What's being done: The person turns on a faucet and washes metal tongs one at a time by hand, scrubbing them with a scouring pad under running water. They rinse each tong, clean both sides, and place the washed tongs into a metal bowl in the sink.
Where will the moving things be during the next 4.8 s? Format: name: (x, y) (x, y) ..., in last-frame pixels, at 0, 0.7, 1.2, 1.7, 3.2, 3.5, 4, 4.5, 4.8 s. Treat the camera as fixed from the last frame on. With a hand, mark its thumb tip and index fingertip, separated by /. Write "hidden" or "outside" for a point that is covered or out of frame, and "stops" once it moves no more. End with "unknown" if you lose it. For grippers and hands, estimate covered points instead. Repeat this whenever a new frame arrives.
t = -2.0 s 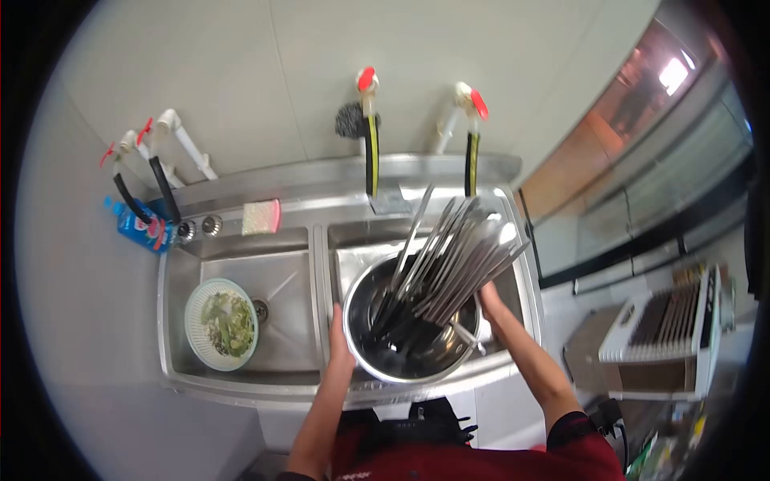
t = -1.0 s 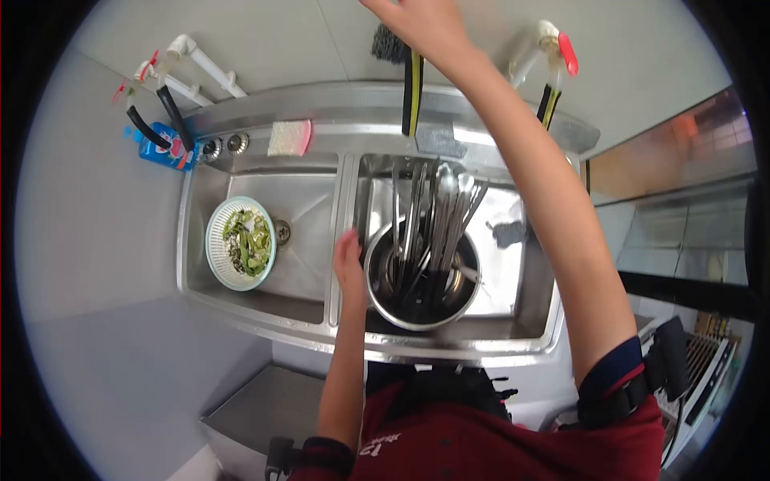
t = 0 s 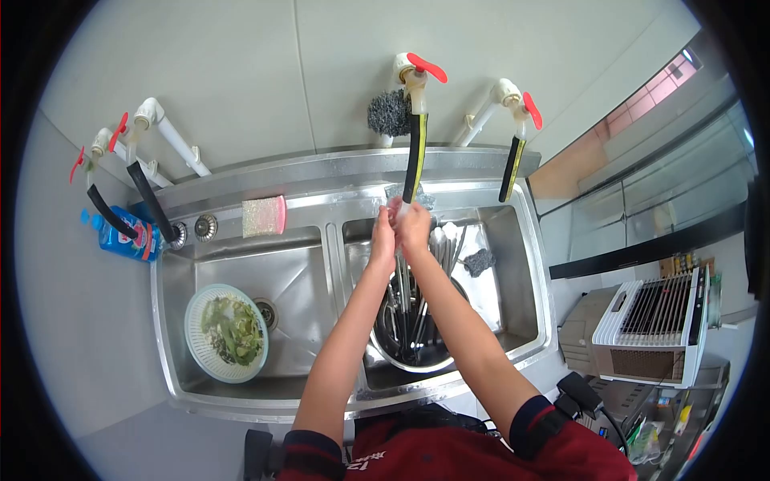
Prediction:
black-handled metal tongs: hidden hidden hidden (395, 284) (416, 319) (406, 303) (410, 317) (410, 315) (404, 304)
worn loose steel wool scourer: (479, 262) (479, 262) (479, 262) (472, 265) (399, 275) (393, 289) (394, 273) (391, 262) (389, 286)
red faucet handle: (427, 67) (410, 60) (394, 61) hidden hidden hidden hidden hidden hidden
left hand: (381, 205)/(393, 205) (444, 122)/(437, 138) (367, 265)/(371, 262) (404, 319)/(393, 313) (402, 351)/(408, 362) (399, 332)/(404, 343) (399, 352)/(403, 363) (397, 346)/(402, 362) (390, 339)/(397, 354)
right hand: (404, 203)/(396, 205) (436, 65)/(439, 53) (442, 234)/(426, 241) (471, 274)/(478, 255) (395, 255)/(389, 257) (388, 273)/(386, 275) (391, 259)/(386, 259) (389, 238)/(385, 244) (407, 271)/(390, 269)

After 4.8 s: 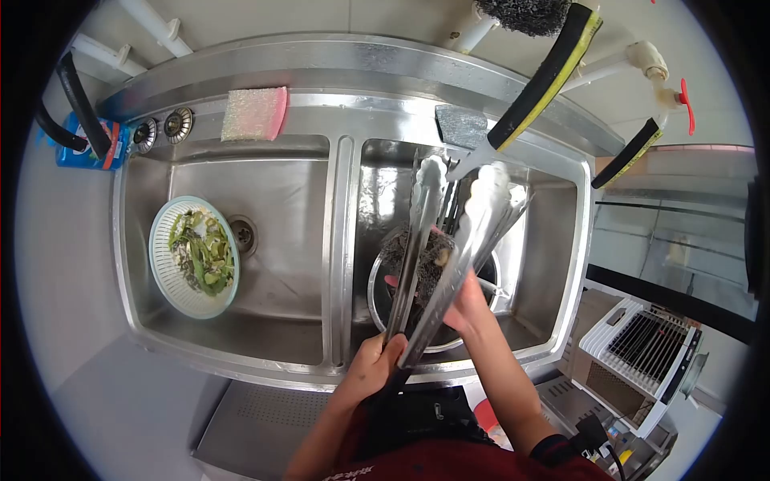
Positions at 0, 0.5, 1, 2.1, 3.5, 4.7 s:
black-handled metal tongs: (431, 286) (428, 294) (434, 306) (335, 310) (338, 240) (313, 234)
worn loose steel wool scourer: (417, 259) (422, 228) (460, 191) (454, 249) (402, 284) (415, 228)
left hand: (399, 334)/(403, 353) (404, 340)/(407, 356) (408, 369)/(403, 388) (348, 367)/(353, 383) (380, 293)/(377, 303) (336, 276)/(359, 268)
right hand: (453, 248)/(424, 232) (422, 202)/(419, 197) (455, 176)/(452, 169) (520, 226)/(453, 193) (413, 292)/(412, 250) (442, 217)/(412, 215)

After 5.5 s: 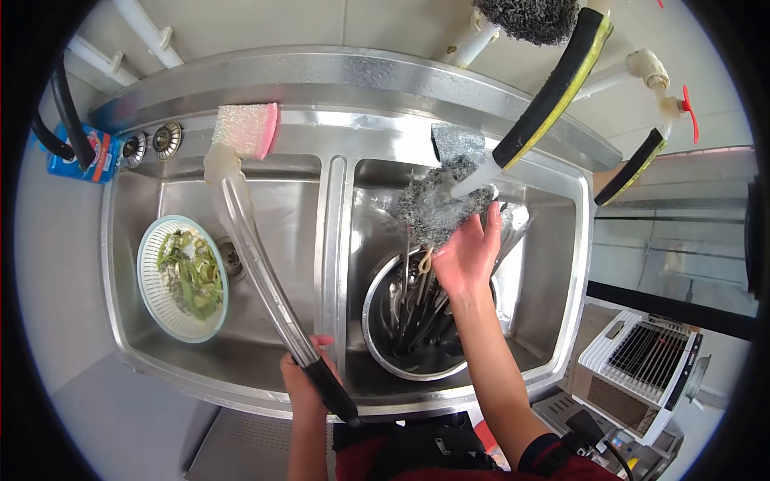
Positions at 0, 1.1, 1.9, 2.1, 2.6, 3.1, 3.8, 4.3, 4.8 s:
black-handled metal tongs: (271, 295) (268, 304) (190, 367) (221, 391) hidden hidden (422, 397) (408, 314) (350, 314)
worn loose steel wool scourer: (443, 202) (440, 245) (406, 262) (488, 325) (559, 447) outside hidden hidden hidden
left hand: (309, 336)/(325, 342) (305, 352)/(320, 356) (249, 412)/(264, 407) (271, 431)/(287, 424) (563, 375)/(557, 376) (569, 373)/(563, 373) (415, 422)/(430, 418) (391, 337)/(399, 356) (332, 348)/(340, 369)
right hand: (496, 202)/(460, 184) (491, 232)/(458, 216) (403, 275)/(412, 254) (487, 337)/(505, 299) (564, 456)/(566, 443) (538, 449)/(537, 446) (583, 372)/(570, 384) (638, 243)/(620, 247) (575, 22)/(559, 1)

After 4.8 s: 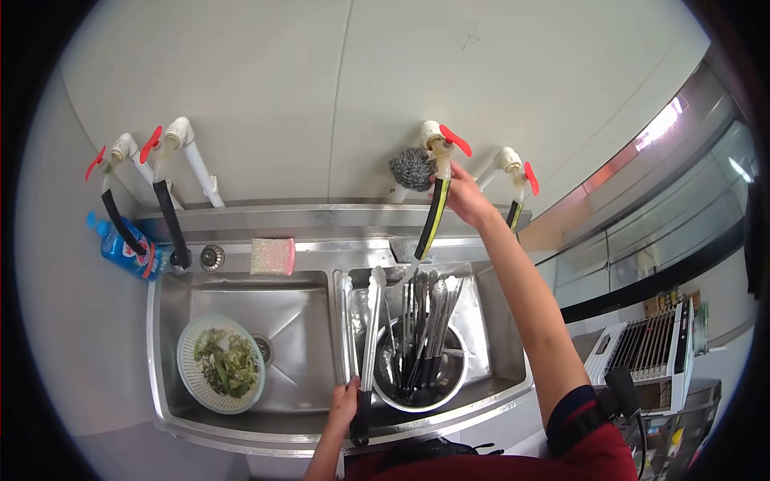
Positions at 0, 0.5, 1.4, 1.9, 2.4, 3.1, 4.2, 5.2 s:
black-handled metal tongs: (361, 355) (344, 358) (326, 365) (332, 363) (322, 359) (358, 363) (402, 341) (412, 334)
round steel wool scourer: (413, 168) (413, 168) (398, 114) (464, 105) (556, 194) (402, 288) (402, 334) (404, 338)
left hand: (353, 376)/(360, 392) (337, 377)/(348, 389) (324, 389)/(335, 399) (330, 387)/(341, 399) (321, 383)/(333, 395) (371, 394)/(385, 392) (398, 363)/(409, 369) (399, 365)/(404, 368)
right hand: (438, 176)/(435, 157) (467, 154)/(438, 158) (400, 128)/(387, 104) (481, 91)/(477, 88) (574, 185)/(554, 174) (411, 271)/(392, 272) (408, 316)/(401, 317) (404, 344)/(392, 335)

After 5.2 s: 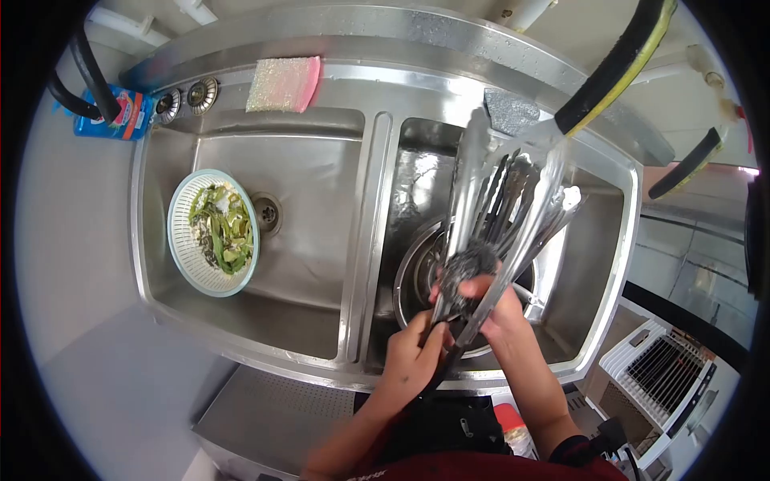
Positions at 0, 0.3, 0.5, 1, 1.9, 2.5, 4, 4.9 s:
black-handled metal tongs: (481, 271) (475, 288) (449, 309) (435, 279) (458, 288) (439, 283) (440, 273) (459, 267)
round steel wool scourer: (467, 274) (476, 258) (469, 230) (440, 261) (466, 156) (453, 165) (522, 269) (440, 280)
left hand: (440, 322)/(446, 324) (421, 349)/(422, 354) (397, 375)/(397, 383) (384, 352)/(387, 363) (400, 351)/(400, 358) (394, 342)/(392, 351) (433, 366)/(424, 360) (465, 365)/(459, 358)
right hand: (463, 290)/(447, 257) (479, 253)/(461, 238) (477, 214)/(467, 210) (425, 287)/(445, 225) (450, 172)/(472, 141) (434, 194)/(462, 155) (508, 308)/(535, 249) (477, 262)/(448, 260)

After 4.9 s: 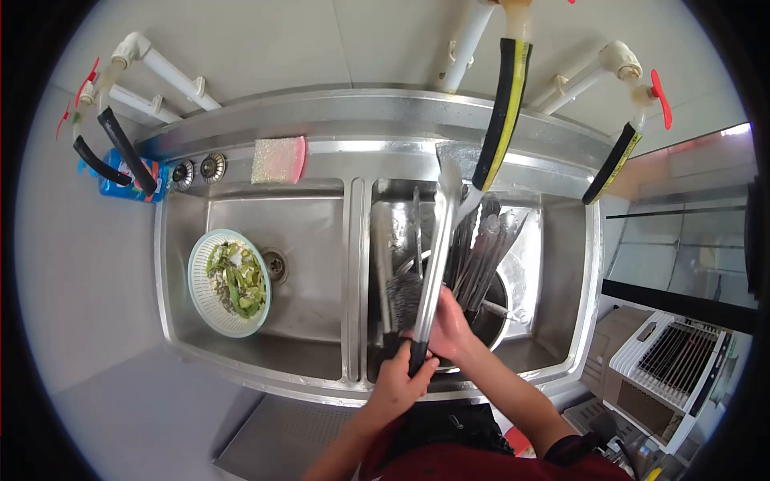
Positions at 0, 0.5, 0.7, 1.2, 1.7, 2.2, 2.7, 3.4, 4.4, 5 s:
black-handled metal tongs: (419, 289) (442, 306) (430, 305) (444, 309) (447, 299) (454, 297) (448, 306) (434, 301) (424, 288) (413, 302)
round steel wool scourer: (408, 301) (410, 310) (410, 323) (426, 320) (426, 303) (411, 273) (426, 221) (420, 260) (400, 277) (402, 251)
black and yellow faucet hose: (505, 115) (505, 115) (505, 115) (495, 102) (503, 104) stops
left hand: (433, 362)/(428, 358) (430, 369)/(425, 358) (538, 159)/(491, 106) (554, 65)/(525, 84) (417, 343)/(426, 348) (413, 344)/(418, 354) (409, 353)/(412, 362) (397, 347)/(401, 358) (391, 338)/(394, 348) (384, 345)/(388, 354)
right hand: (434, 284)/(413, 285) (409, 321)/(409, 290) (407, 335)/(415, 299) (424, 338)/(434, 298) (417, 321)/(431, 279) (403, 295)/(404, 254) (417, 245)/(424, 200) (414, 265)/(411, 232) (398, 288)/(386, 266) (392, 267)/(388, 236)

